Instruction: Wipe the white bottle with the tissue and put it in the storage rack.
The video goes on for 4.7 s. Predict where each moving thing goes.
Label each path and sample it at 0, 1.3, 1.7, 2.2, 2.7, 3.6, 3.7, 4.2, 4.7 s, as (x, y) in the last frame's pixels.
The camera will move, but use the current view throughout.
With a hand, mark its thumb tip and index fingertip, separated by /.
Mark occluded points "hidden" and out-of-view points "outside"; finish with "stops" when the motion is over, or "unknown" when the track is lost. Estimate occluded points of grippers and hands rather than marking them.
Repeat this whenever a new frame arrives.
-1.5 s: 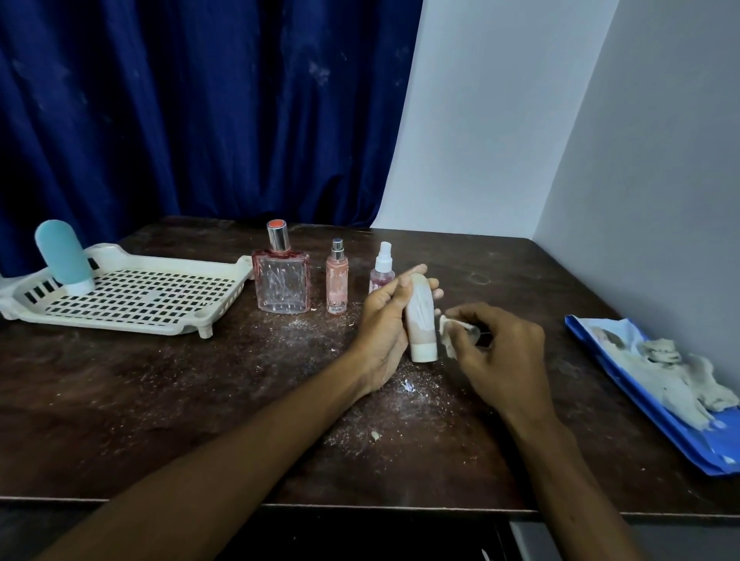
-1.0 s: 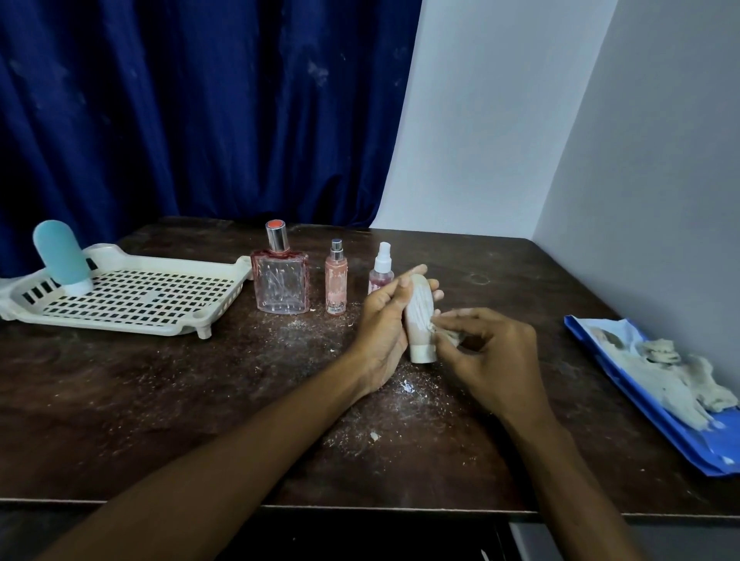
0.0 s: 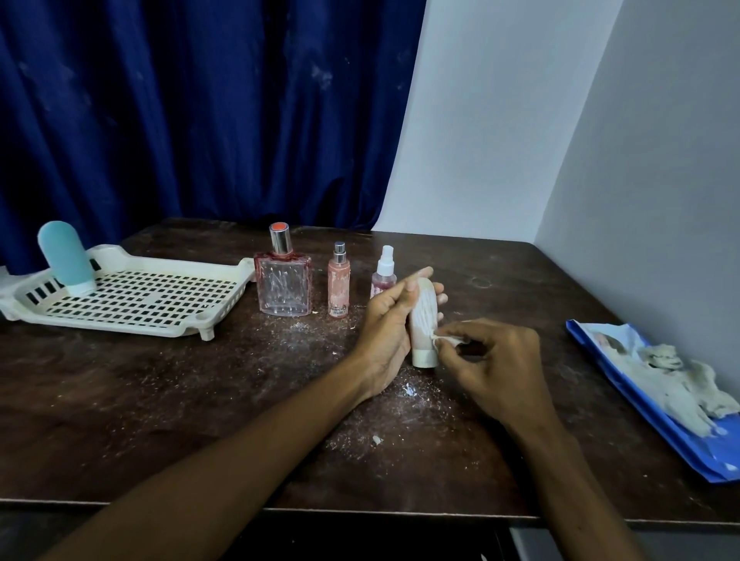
left hand: (412, 287)/(429, 277) (417, 289)/(431, 276) (426, 288)/(435, 272) (426, 290)/(436, 273) (427, 287)/(436, 271) (411, 286)/(426, 276) (410, 286)/(427, 276) (412, 284)/(433, 275) (417, 284)/(438, 273)

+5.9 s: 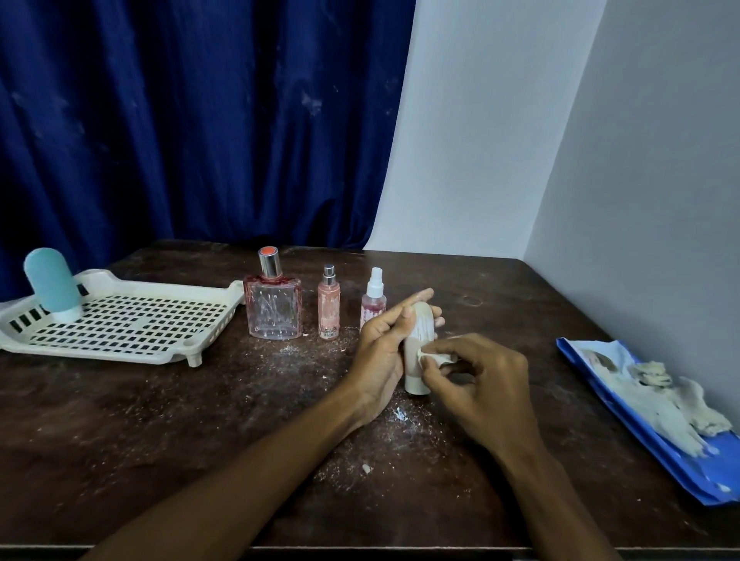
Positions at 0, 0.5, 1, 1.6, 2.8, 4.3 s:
crumpled white tissue: (436, 359) (441, 348) (439, 354) (442, 351) (460, 348) (449, 345)
left hand: (411, 309)/(429, 293) (416, 311)/(432, 295) (419, 313)/(434, 293) (428, 317)/(439, 291) (407, 307)/(423, 294) (411, 309)/(433, 297)
right hand: (426, 361)/(426, 346) (430, 350)/(435, 336) (429, 355)/(429, 339) (425, 354)/(434, 338) (450, 348)/(448, 337) (441, 346)/(444, 330)

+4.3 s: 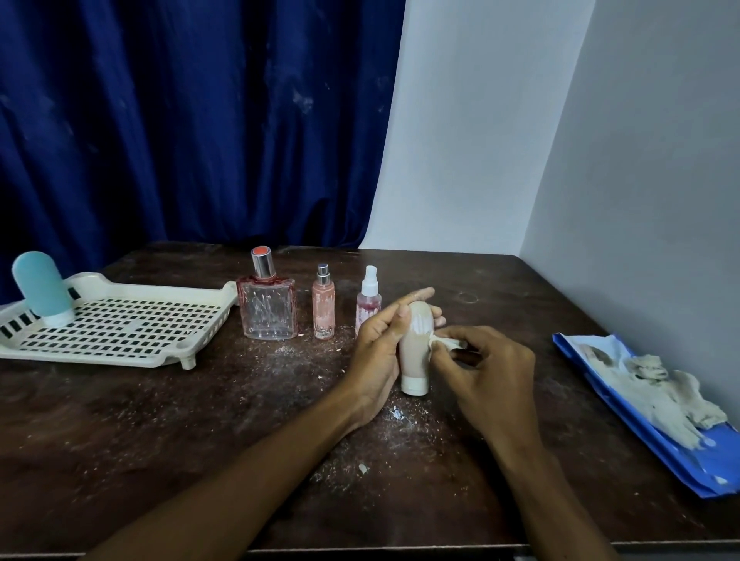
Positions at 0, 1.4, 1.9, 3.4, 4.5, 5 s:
white squeeze bottle: (416, 348) (417, 349) (415, 349) (418, 349) (421, 353) (419, 368)
crumpled white tissue: (445, 342) (444, 335) (432, 342) (440, 336) (462, 346) (475, 338)
left hand: (406, 307)/(429, 295) (412, 309)/(432, 296) (413, 310)/(431, 294) (415, 310)/(433, 292) (413, 312)/(438, 308) (430, 367)/(428, 309)
right hand: (437, 344)/(440, 328) (434, 338)/(438, 322) (421, 345)/(429, 328) (431, 337)/(436, 322) (454, 344)/(465, 349) (467, 337)/(473, 337)

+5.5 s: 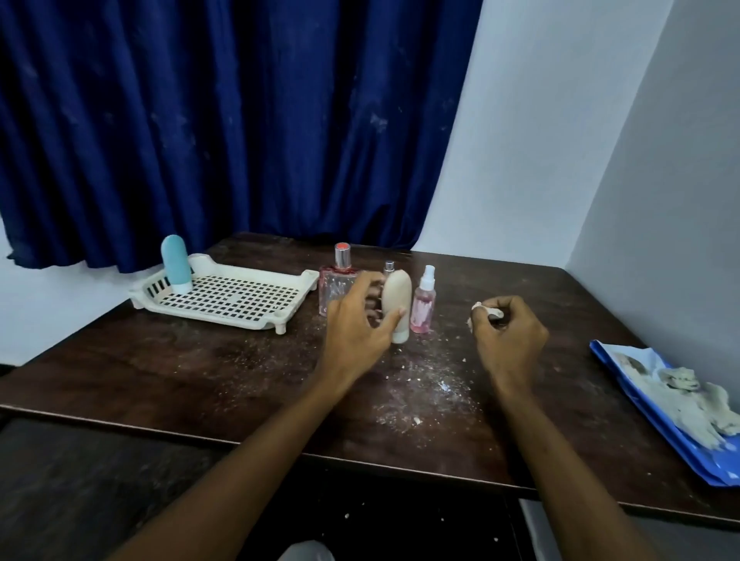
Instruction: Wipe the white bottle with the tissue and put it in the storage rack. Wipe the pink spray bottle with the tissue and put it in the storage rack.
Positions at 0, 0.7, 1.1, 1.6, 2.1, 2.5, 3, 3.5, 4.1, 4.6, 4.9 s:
white squeeze bottle: (397, 304) (246, 257) (207, 266) (201, 267) (200, 267) (207, 266) stops
crumpled white tissue: (486, 312) (470, 309) (467, 310) (465, 311) (465, 311) (473, 308) (486, 303) (491, 299) (497, 297) (479, 276) (475, 284)
pink spray bottle with white nozzle: (423, 302) (423, 302) (423, 302) (423, 302) (423, 302) (423, 302) (423, 302) (430, 301) (445, 299) stops
left hand: (406, 310)/(389, 280) (249, 261)/(235, 248) (201, 267)/(192, 259) (195, 269)/(184, 260) (200, 271)/(184, 263) (229, 254)/(226, 249) (432, 265)/(434, 249) (441, 272)/(438, 262) (445, 267)/(453, 263) (446, 266)/(452, 263) (440, 266)/(447, 262)
right hand: (483, 307)/(484, 307) (466, 305)/(470, 304) (461, 304)/(465, 304) (460, 304)/(463, 306) (459, 304)/(463, 306) (472, 303)/(475, 298) (494, 303)/(487, 292) (498, 299)/(492, 289) (495, 296)/(502, 283) (471, 276)/(472, 266) (469, 280)/(467, 276)

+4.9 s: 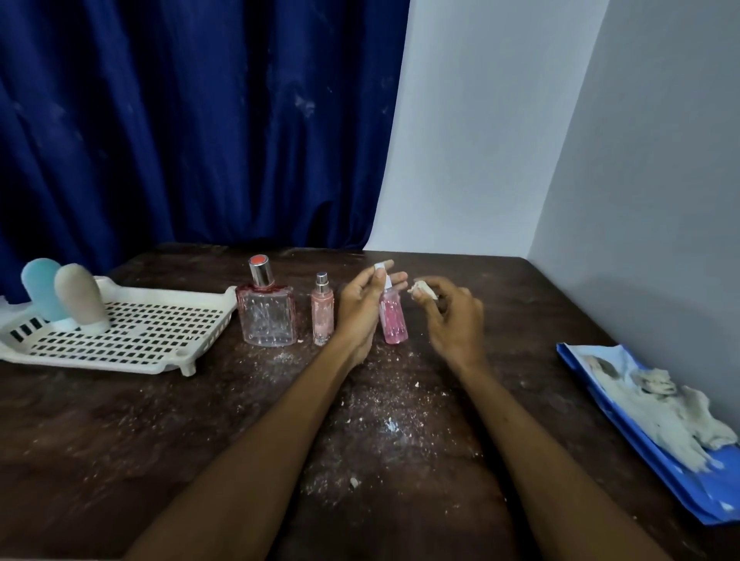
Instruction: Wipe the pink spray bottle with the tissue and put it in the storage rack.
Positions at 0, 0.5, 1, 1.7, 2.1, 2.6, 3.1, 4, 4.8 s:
crumpled white tissue: (423, 289) (411, 291) (410, 303) (413, 294) (419, 299) (425, 288) (418, 305) (407, 300) (417, 308)
pink spray bottle with white nozzle: (391, 307) (392, 306) (391, 307) (399, 309) stops
left hand: (383, 271)/(391, 265) (386, 271)/(398, 270) (385, 272)/(400, 272) (398, 277)/(409, 273) (403, 280)/(409, 272) (388, 279)/(402, 277) stops
right hand: (416, 286)/(415, 281) (409, 290)/(409, 279) (408, 303)/(406, 290) (413, 293)/(414, 280) (419, 296)/(416, 288) (426, 287)/(426, 277) (416, 303)/(413, 291) (410, 302)/(407, 289) (412, 307)/(410, 295)

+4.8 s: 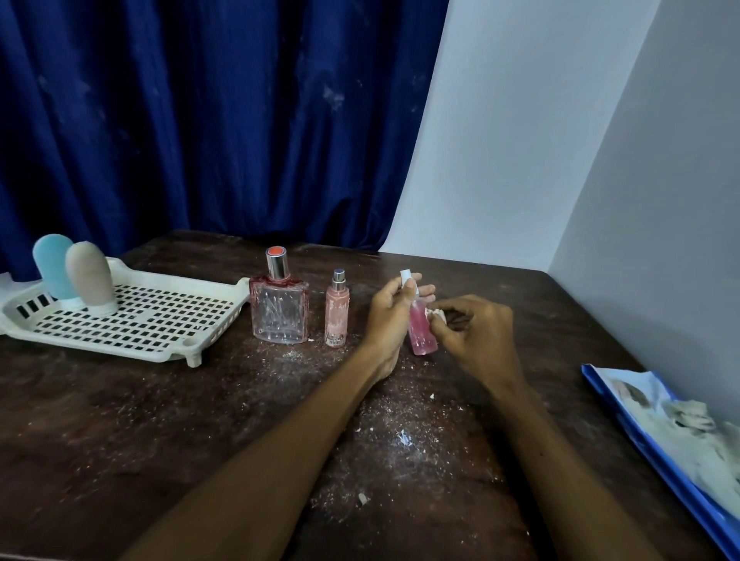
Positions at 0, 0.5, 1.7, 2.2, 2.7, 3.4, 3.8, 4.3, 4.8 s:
crumpled white tissue: (436, 316) (439, 318) (435, 330) (436, 340) (444, 336) (434, 320) (437, 340) (432, 333) (441, 306)
left hand: (409, 282)/(419, 279) (406, 286)/(422, 286) (413, 286)/(409, 282) (408, 285)/(403, 283) (402, 289)/(408, 285) (415, 288)/(429, 284) (409, 283)/(420, 285) (411, 284)/(423, 285) (419, 283)/(427, 279)
right hand: (431, 315)/(429, 302) (434, 316)/(432, 303) (428, 336)/(426, 321) (432, 346)/(428, 337) (438, 341)/(434, 334) (433, 323)/(427, 309) (431, 347)/(425, 337) (428, 338)/(424, 327) (438, 308)/(438, 293)

